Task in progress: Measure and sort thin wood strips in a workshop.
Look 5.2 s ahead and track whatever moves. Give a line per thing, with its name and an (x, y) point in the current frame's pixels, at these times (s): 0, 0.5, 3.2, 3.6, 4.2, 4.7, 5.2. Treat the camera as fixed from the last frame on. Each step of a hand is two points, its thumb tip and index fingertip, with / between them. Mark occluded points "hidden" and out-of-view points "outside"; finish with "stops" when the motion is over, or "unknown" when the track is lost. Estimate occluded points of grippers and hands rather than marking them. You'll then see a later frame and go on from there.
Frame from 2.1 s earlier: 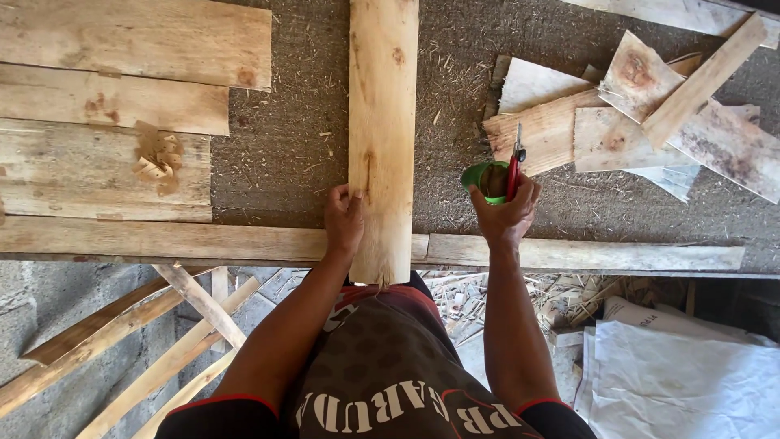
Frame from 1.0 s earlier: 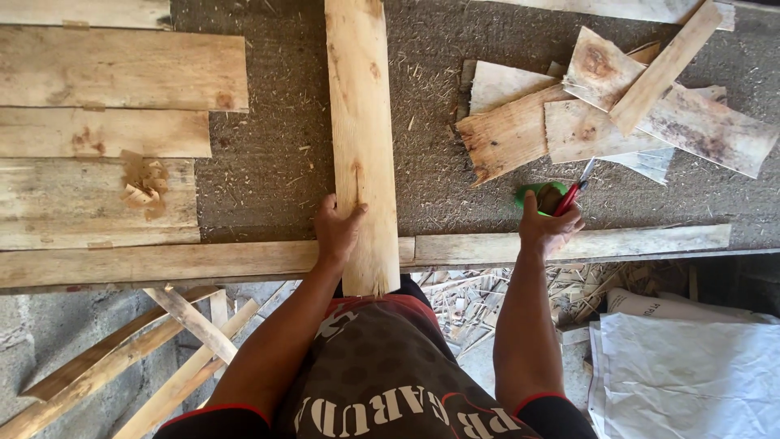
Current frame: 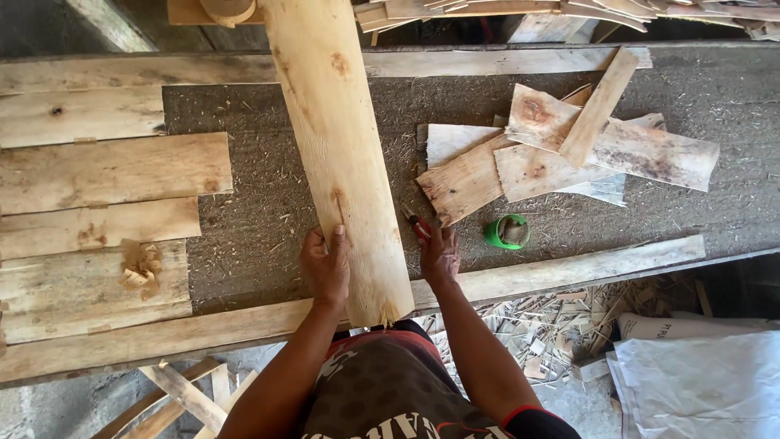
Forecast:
long pale wood strip with brown knots: (331, 134) (342, 117) hidden hidden hidden hidden hidden
wide wood strip with dark streaks: hidden hidden hidden outside (304, 140) (116, 247) (181, 219)
red utility knife: (418, 226) (415, 236) (415, 236) (415, 236) (415, 236) (415, 236) (395, 214)
left hand: (340, 227)/(342, 231) (343, 216)/(351, 227) (342, 265)/(351, 262) (390, 224)/(392, 217) (353, 213)/(356, 215) (179, 281)/(176, 278) (198, 265)/(203, 252)
right hand: (422, 240)/(431, 223) (437, 262)/(420, 251) unknown

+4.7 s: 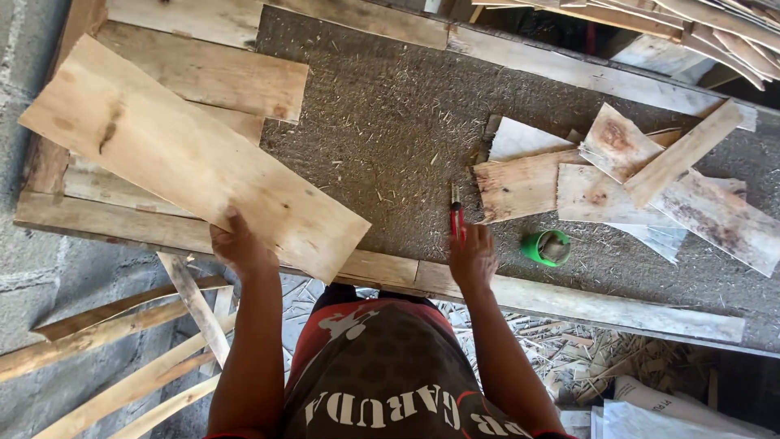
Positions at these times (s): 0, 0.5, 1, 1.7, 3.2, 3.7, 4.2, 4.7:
wide wood strip with dark streaks: (189, 159) (250, 154) (321, 149) (338, 164) (377, 145) (390, 223) (379, 169) (410, 111)
red utility knife: (457, 219) (448, 219) (442, 238) (424, 271) (470, 259) (537, 225) (507, 202) (494, 168)
left hand: (231, 209)/(228, 206) (250, 201)/(256, 190) (320, 176)/(337, 167) (331, 173)/(366, 141) (342, 165)/(335, 147) (375, 193)/(384, 185) (328, 140)/(327, 123) (262, 153)/(258, 137)
right hand: (453, 238)/(463, 229) (449, 236)/(470, 218) (450, 240)/(451, 232) (419, 261)/(413, 252) (451, 251)/(447, 250) (524, 211)/(532, 192) (501, 192)/(503, 191) (503, 157)/(510, 159)

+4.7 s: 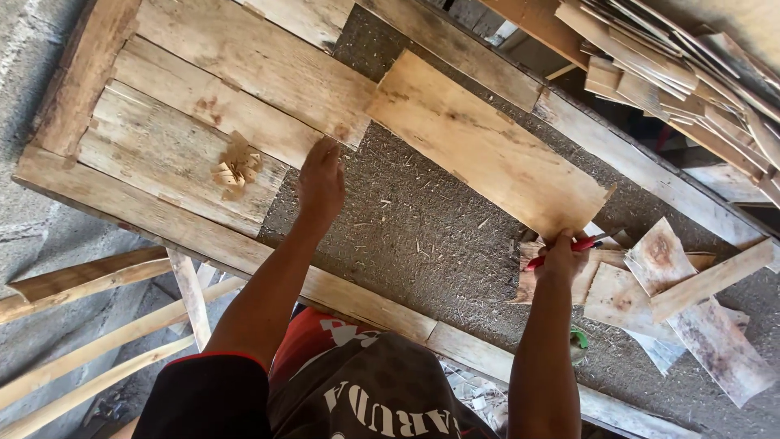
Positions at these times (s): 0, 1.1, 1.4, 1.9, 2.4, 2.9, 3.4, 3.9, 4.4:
wide wood strip with dark streaks: (485, 146) (471, 158) (471, 157) (468, 156) (466, 155) (463, 154) (462, 154) (473, 159) (467, 161)
red utility knife: (569, 249) (564, 246) (564, 245) (562, 243) (560, 241) (558, 238) (558, 237) (573, 248) (505, 308)
left hand: (336, 163)/(337, 146) (336, 168)/(350, 143) (334, 168)/(356, 140) (334, 169)/(355, 141) (332, 169)/(352, 142) (332, 170)/(350, 142) (332, 169)/(351, 142) (335, 169)/(350, 141) (454, 203)/(452, 191)
right hand: (568, 227)/(574, 230) (558, 226)/(564, 230) (559, 223)/(562, 228) (557, 222)/(560, 226) (554, 220)/(559, 223) (551, 217)/(556, 217) (549, 218)/(555, 218) (566, 227)/(573, 229) (505, 287)/(510, 286)

